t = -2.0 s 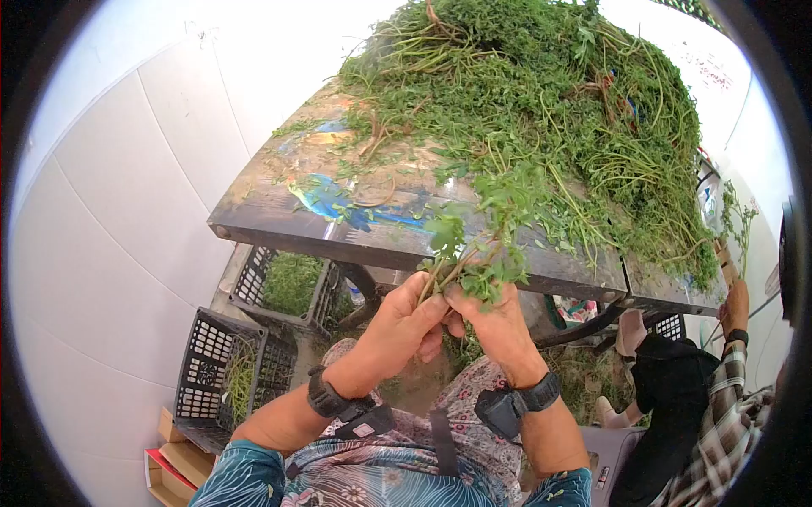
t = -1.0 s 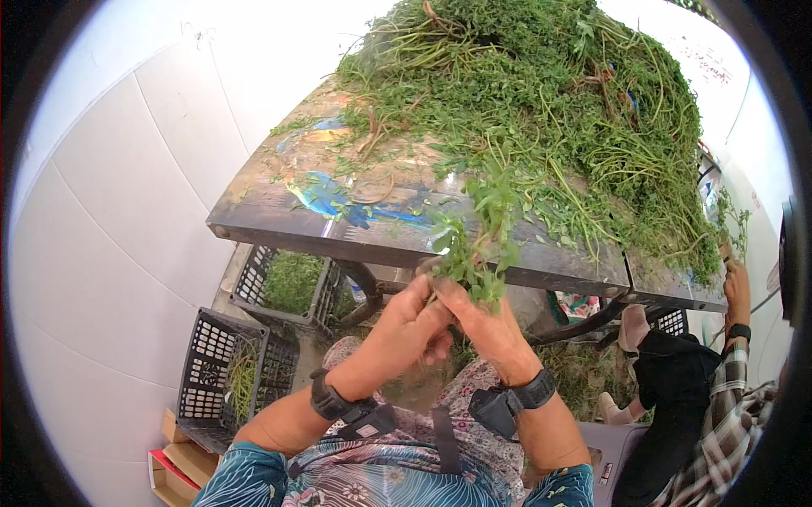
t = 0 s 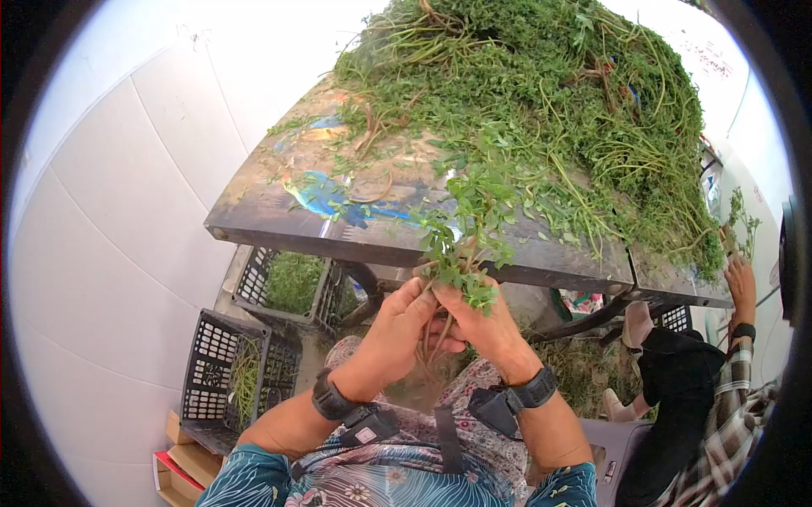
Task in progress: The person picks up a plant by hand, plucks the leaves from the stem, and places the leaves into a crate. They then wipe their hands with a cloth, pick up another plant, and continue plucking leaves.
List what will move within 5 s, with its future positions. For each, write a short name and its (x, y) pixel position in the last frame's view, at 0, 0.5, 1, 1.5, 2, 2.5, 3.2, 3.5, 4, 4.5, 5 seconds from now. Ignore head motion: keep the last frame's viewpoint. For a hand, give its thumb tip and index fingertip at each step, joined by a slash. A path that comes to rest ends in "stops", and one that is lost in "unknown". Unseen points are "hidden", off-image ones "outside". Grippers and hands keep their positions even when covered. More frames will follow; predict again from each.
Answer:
leafy green plant with reddish stems: (464, 248) (461, 249) (454, 247) (464, 256) (460, 254) (463, 255) (457, 259) (446, 256) (436, 258) (444, 266) (430, 260)
left hand: (435, 289)/(453, 286) (436, 292)/(452, 290) (443, 313)/(462, 321) (442, 301)/(450, 318) (443, 299)/(452, 317) (444, 297)/(444, 313) (426, 287)/(436, 310) (422, 290)/(440, 297) (413, 287)/(425, 293) (411, 306)/(430, 312) (423, 297)/(433, 285)
right hand: (437, 286)/(431, 286) (439, 286)/(433, 288) (436, 292)/(426, 295) (447, 284)/(438, 279) (442, 283)/(433, 282) (441, 286)/(434, 286) (445, 277)/(437, 276) (447, 276)/(439, 271) (441, 297)/(443, 291) (449, 310)/(429, 306) (458, 305)/(450, 288)

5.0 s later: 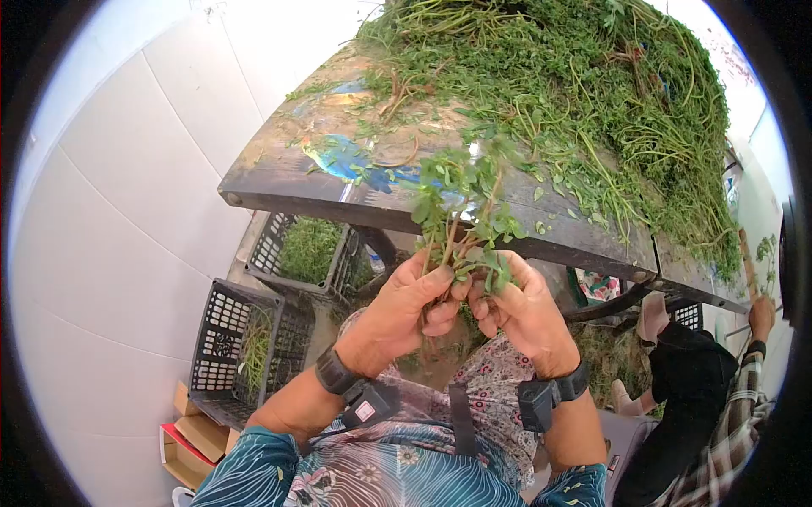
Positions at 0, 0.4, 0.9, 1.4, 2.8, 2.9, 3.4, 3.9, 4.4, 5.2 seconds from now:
leafy green plant with reddish stems: (459, 228) (470, 233) (471, 234) (473, 240) (472, 249) (473, 249) (471, 252) (466, 254) (468, 255) (473, 259)
handful of plucked green leaves: hidden hidden hidden hidden hidden hidden (514, 283) (542, 291) (505, 301) (504, 299)
left hand: (451, 267)/(461, 256) (449, 263)/(455, 255) (458, 266)/(459, 256) (454, 267)/(464, 259) (452, 269)/(457, 270) (455, 271)/(460, 272) (454, 272)/(458, 278) (451, 281)/(453, 286) stops
right hand: (487, 279)/(478, 260) (492, 273)/(483, 267) (469, 293)/(472, 279) (490, 284)/(478, 265) (492, 283)/(489, 271) (496, 277)/(496, 264) (495, 285)/(490, 274) (533, 272)/(525, 268) (488, 298)/(479, 294) (483, 301)/(476, 289)

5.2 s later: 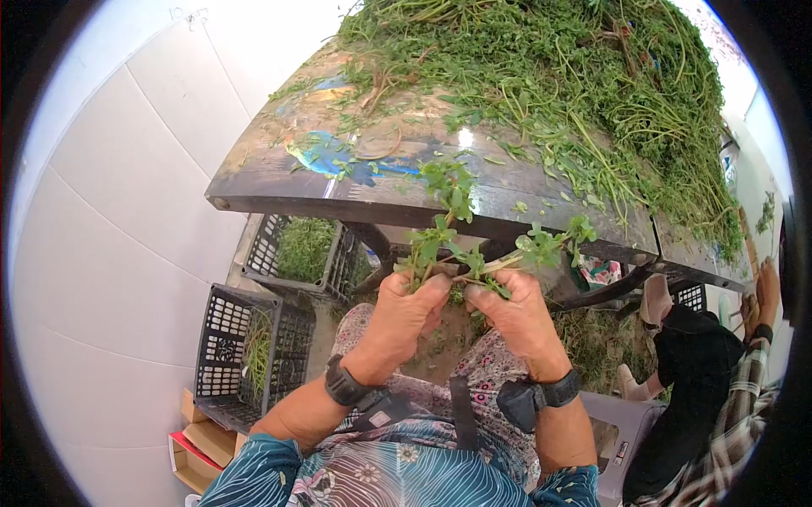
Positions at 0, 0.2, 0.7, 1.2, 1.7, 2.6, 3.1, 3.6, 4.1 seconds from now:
leafy green plant with reddish stems: (462, 248) (464, 251) (469, 251) (460, 247) (458, 251) (446, 260) (447, 259) (454, 271) (451, 265)
handful of plucked green leaves: (497, 289) (497, 283) (532, 287) (509, 292) (488, 296) (504, 307) (507, 299) hidden hidden
right hand: (475, 292)/(468, 280) (481, 288)/(472, 275) (526, 250)/(523, 248) (471, 281)/(465, 266) (476, 296)/(472, 277) (486, 280)/(486, 274) (509, 269)/(504, 262) (506, 272)/(492, 269) (527, 265)/(520, 259)

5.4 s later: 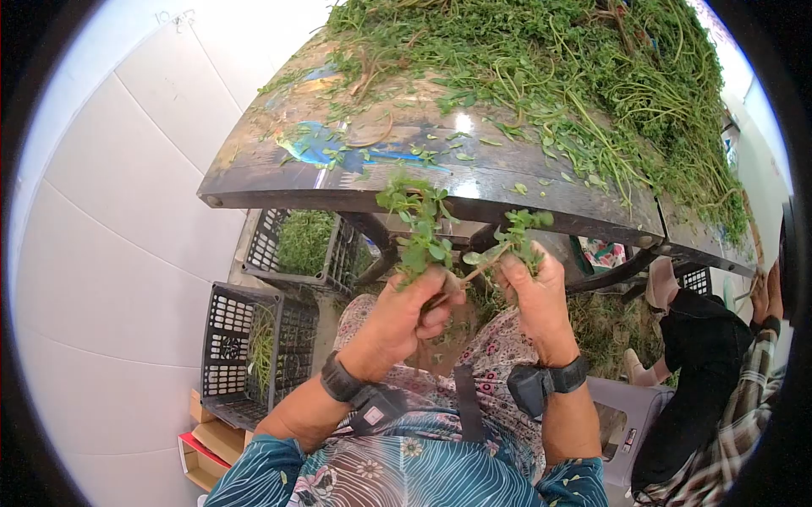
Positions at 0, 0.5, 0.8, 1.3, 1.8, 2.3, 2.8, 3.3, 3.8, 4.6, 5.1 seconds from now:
leafy green plant with reddish stems: (444, 251) (448, 253) (449, 252) (448, 252) (446, 250) (443, 251) (440, 248) (439, 250) (448, 252) (452, 263) (456, 270)
handful of plucked green leaves: hidden (510, 292) (517, 291) (520, 284) (523, 278) (541, 250) (522, 276) (516, 275) (508, 276) (493, 277) (526, 273)
left hand: (441, 271)/(451, 290) (442, 273)/(452, 297) (445, 277)/(454, 302) (444, 276)/(453, 301) (439, 271)/(449, 297) (440, 274)/(449, 299) (436, 269)/(448, 291) (440, 271)/(447, 292) (454, 273)/(467, 282) (459, 294)/(454, 303) (469, 287)/(467, 302)
right hand: (507, 256)/(506, 252) (500, 282)/(493, 264) (494, 275)/(485, 261) (494, 270)/(486, 262) (515, 258)/(504, 248) (537, 243)/(530, 238) (509, 254)/(499, 255) (497, 257)/(495, 265) (497, 267)/(489, 264) (483, 284)/(485, 268) (536, 235)/(523, 237)

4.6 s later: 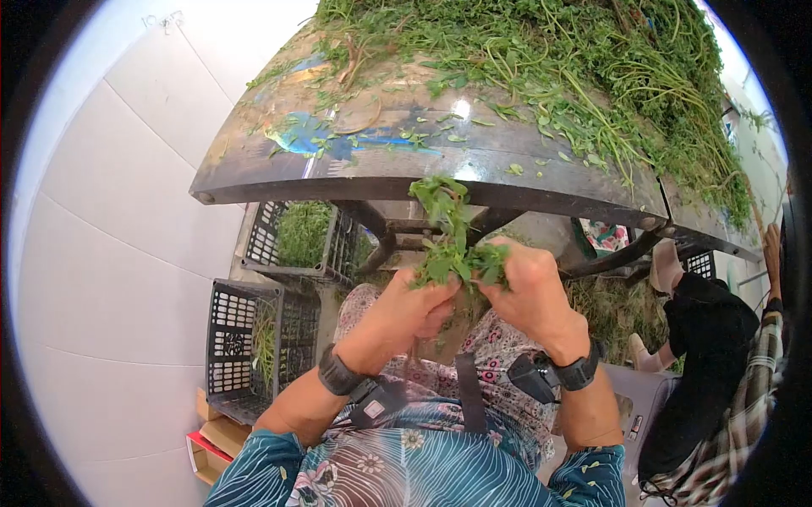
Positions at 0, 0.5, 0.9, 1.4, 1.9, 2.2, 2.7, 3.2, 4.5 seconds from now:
leafy green plant with reddish stems: (447, 248) (449, 256) (430, 246) (443, 245) (470, 265) (481, 267) (462, 250) (477, 257) (443, 240)
handful of plucked green leaves: (490, 262) (524, 257) (500, 257) (519, 256) (507, 263) (515, 287) (520, 276) (507, 271) (504, 268)
left hand: (455, 281)/(449, 291) (463, 274)/(462, 290) (448, 267)/(453, 287) (458, 275)/(462, 296) (470, 305)/(464, 319) (457, 300)/(460, 314) (441, 280)/(450, 285) (453, 290)/(461, 265) (445, 281)/(441, 274)
right hand: (479, 270)/(481, 253) (533, 217)/(520, 219) (480, 279)/(475, 253) (497, 257)/(488, 250) (480, 284)/(472, 275) (484, 305)/(477, 287) (497, 281)/(485, 275) (486, 263)/(481, 261) (476, 276)/(476, 264)

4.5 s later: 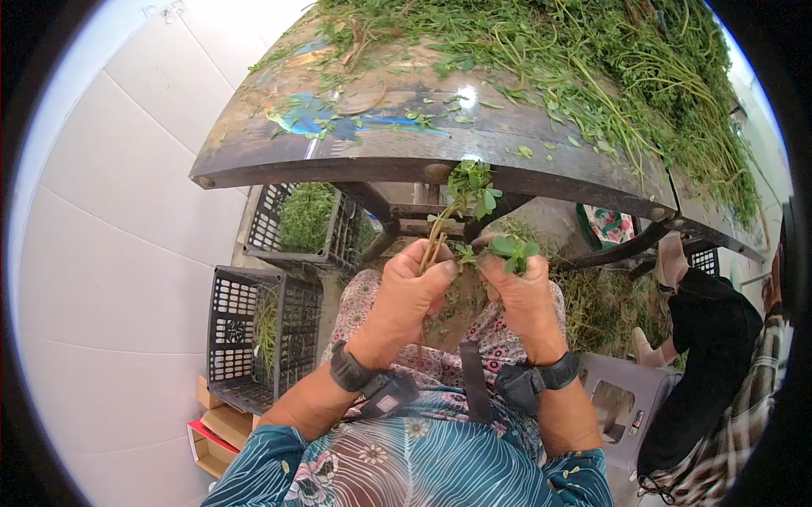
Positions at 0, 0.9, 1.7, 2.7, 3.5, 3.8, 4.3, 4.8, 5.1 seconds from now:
leafy green plant with reddish stems: (449, 223) (449, 234) (451, 235) (421, 231) (302, 275) (293, 281) (320, 278) (339, 280) (320, 285)
handful of plucked green leaves: (513, 253) (510, 269) (491, 281) (505, 273) (389, 267) hidden hidden hidden hidden
left hand: (451, 266)/(447, 258) (459, 275)/(450, 274) (451, 269)/(454, 268) (415, 263)/(419, 265) (325, 289)/(320, 297) (317, 295)/(312, 304) (341, 299)/(339, 306) (353, 305)/(352, 307) (346, 303)/(346, 304)
right hand: (483, 261)/(484, 248) (506, 263)/(505, 259) (470, 287)/(466, 278) (503, 259)/(499, 255) (386, 247)/(382, 251) (333, 223)/(327, 228) (365, 276)/(366, 280) (398, 291)/(394, 276) (444, 238)/(443, 231)

